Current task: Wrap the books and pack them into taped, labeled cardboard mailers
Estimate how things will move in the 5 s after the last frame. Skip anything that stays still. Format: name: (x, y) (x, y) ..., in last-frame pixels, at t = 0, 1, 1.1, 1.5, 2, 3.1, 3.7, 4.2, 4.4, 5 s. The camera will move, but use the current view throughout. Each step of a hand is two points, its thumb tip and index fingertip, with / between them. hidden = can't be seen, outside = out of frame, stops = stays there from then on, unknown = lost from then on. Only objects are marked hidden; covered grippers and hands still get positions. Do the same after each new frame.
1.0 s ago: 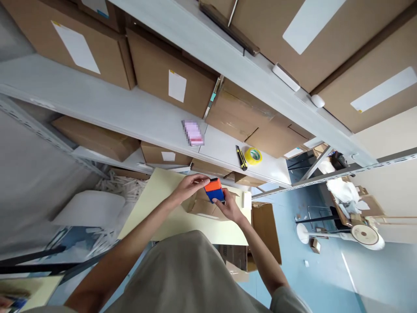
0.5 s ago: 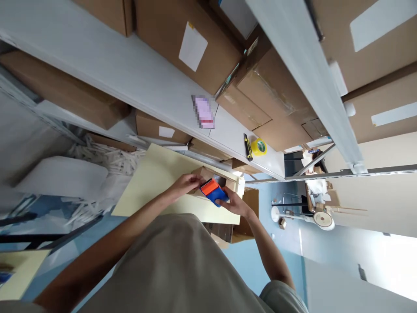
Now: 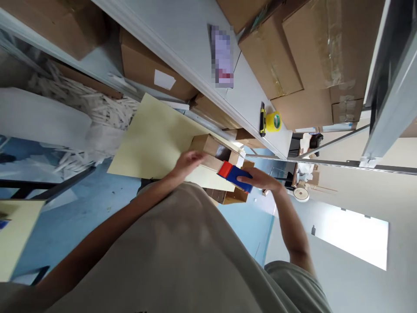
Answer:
orange and blue tape dispenser: (235, 177) (231, 155) (230, 155) (229, 154) (229, 150) (258, 172) (244, 169) (243, 169) (241, 169) (239, 171)
left hand: (209, 156)/(204, 158) (203, 143)/(199, 148) (201, 145)/(197, 144) (211, 159)/(208, 146) (212, 156)/(218, 146) (207, 155)/(210, 144) (222, 168)/(223, 146) (231, 177)/(232, 154) stops
right hand: (235, 180)/(242, 182) (228, 155)/(239, 161) (228, 154)/(239, 161) (225, 154)/(236, 160) (224, 151)/(236, 154) (259, 174)/(256, 173) (245, 171)/(245, 170) (244, 172)/(243, 169) (243, 171)/(241, 168) (240, 174)/(239, 175)

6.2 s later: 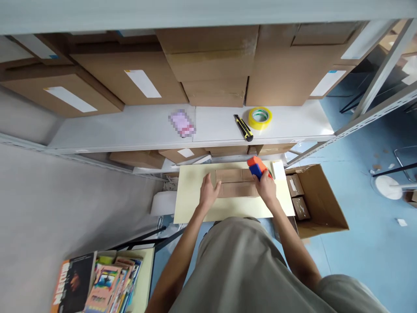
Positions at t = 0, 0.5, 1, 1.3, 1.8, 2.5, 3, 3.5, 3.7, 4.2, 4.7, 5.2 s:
orange and blue tape dispenser: (258, 168) (266, 173) (266, 174) (267, 179) (267, 189) (252, 204) (259, 231) (257, 235) (257, 235) (270, 230) (267, 211) (264, 202)
small brown cardboard mailer box: (237, 183) (238, 181) (238, 181) (239, 186) (234, 193) (220, 186) stops
left hand: (220, 179)/(212, 169) (222, 184)/(215, 180) (225, 181)/(221, 186) (225, 188)/(221, 193) (220, 201)/(217, 199) (224, 212)/(218, 205) (244, 245)/(242, 233) (243, 245)/(245, 242) (244, 245)/(245, 245) (236, 230)/(236, 231) (232, 208)/(232, 209) (230, 201)/(225, 201)
right hand: (255, 174)/(259, 173) (264, 177)/(268, 181) (265, 176)/(266, 180) (265, 182)/(267, 185) (265, 196)/(267, 195) (250, 212)/(252, 208) (258, 243)/(258, 234) (260, 246)/(257, 240) (259, 248)/(257, 240) (270, 243)/(272, 231) (270, 219)/(271, 209) (265, 211)/(267, 201)

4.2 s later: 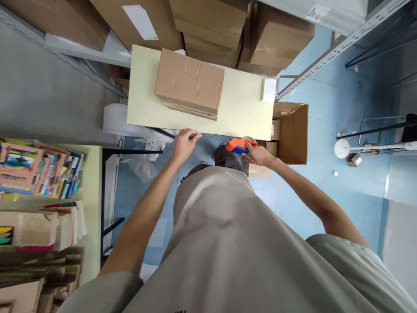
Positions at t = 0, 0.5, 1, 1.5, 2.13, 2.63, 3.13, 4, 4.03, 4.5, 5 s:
orange and blue tape dispenser: (240, 145) (242, 128) (240, 121) (240, 122) (229, 121) (234, 86) (212, 105) (222, 115) (226, 114) (216, 98) (213, 115)
small brown cardboard mailer box: (190, 83) (190, 83) (190, 83) (189, 81) (190, 85) (189, 84) (172, 92) (169, 91) (169, 91) (175, 87) (179, 85)
left hand: (203, 136)/(203, 138) (202, 118)/(202, 119) (201, 112)/(195, 110) (212, 95)/(212, 100) (206, 99)/(198, 102) (207, 103)/(198, 105) (177, 106)/(153, 86) (185, 75)/(158, 56) (185, 75)/(158, 56) (198, 91)/(183, 65) (208, 106)/(211, 100)
right hand: (238, 155)/(242, 148) (243, 136)/(246, 128) (240, 129)/(244, 122) (242, 128)/(243, 124) (239, 122)/(232, 123) (244, 88)/(237, 86) (222, 103)/(213, 104) (230, 115)/(224, 116) (234, 114)/(229, 114) (227, 98)/(219, 97) (216, 120)/(208, 122)

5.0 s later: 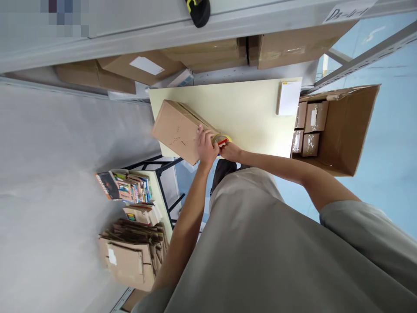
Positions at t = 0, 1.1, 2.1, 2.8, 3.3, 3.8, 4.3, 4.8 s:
orange and blue tape dispenser: (222, 142) (218, 109) outside stops
small brown cardboard mailer box: (184, 132) (166, 137) (162, 143) (181, 131) (186, 135) (198, 131) (213, 136) (213, 132)
left hand: (213, 143)/(215, 137) (210, 134)/(213, 134) (167, 119)/(165, 105) (203, 146)/(205, 137) (174, 101)/(167, 93) (179, 123)/(180, 122) (200, 132)/(204, 134) (200, 141)/(203, 131)
right hand: (223, 152)/(218, 151) (215, 117)/(223, 112) (146, 47)/outside (222, 143)/(216, 132) (220, 134)/(216, 136) (230, 134)/(228, 130) (238, 131)/(242, 131) (233, 145)/(239, 130)

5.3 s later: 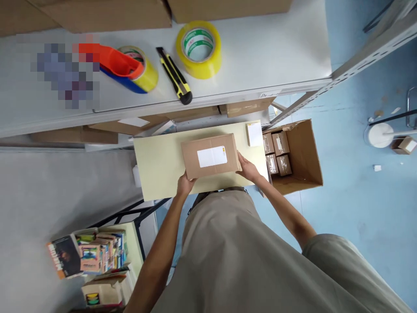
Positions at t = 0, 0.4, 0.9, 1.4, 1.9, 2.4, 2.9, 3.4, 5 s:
white adhesive label with yellow corner: hidden (250, 132) (253, 133) (259, 150) (257, 153) (259, 170) (219, 176) (171, 190) (172, 191)
right hand: (236, 170)/(235, 150) (246, 142)/(248, 123) (253, 134)/(249, 130) (262, 161)/(257, 163) (262, 168)/(259, 171) (264, 159)/(264, 160) (224, 156)/(231, 155) (173, 169)/(181, 163) (171, 197)/(176, 197)

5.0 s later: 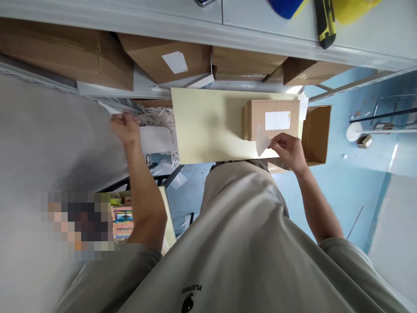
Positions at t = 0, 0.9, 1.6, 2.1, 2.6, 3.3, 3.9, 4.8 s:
white adhesive label with yellow corner: (263, 142) (281, 132) (287, 140) (283, 117) (274, 119) (273, 120) (272, 118) (277, 119)
right hand: (270, 145)/(270, 146) (295, 129)/(291, 130) (306, 145)/(305, 148) (300, 117)/(295, 124) (287, 120)/(285, 126) (284, 121)/(283, 125) (280, 121)/(280, 112) (266, 126)/(261, 114)

